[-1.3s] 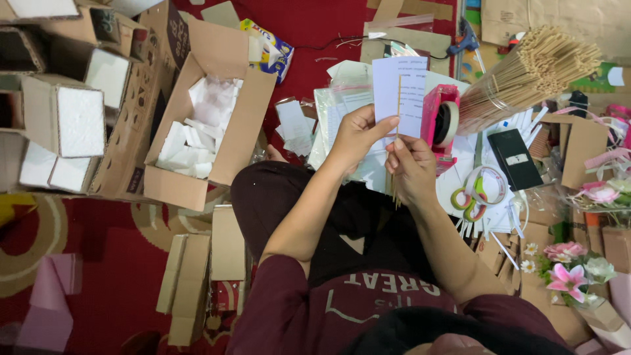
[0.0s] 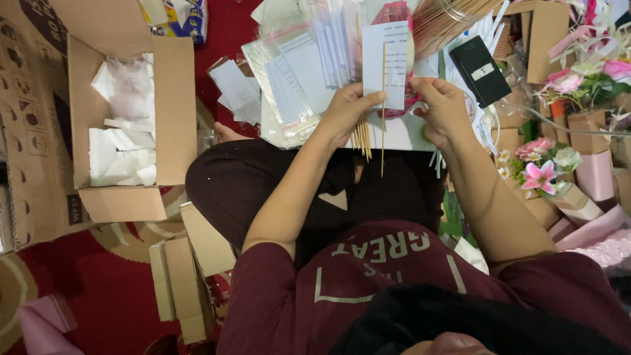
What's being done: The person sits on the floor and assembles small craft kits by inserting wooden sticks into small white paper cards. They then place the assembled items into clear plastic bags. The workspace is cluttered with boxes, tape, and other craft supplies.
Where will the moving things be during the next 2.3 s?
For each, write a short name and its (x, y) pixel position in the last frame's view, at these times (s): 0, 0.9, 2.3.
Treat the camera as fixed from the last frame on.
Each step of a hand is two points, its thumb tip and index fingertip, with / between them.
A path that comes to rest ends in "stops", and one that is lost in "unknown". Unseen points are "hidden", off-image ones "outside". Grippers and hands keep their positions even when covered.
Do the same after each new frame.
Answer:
right hand: (408, 80)/(411, 85) (412, 92)/(418, 96) (407, 105)/(411, 108)

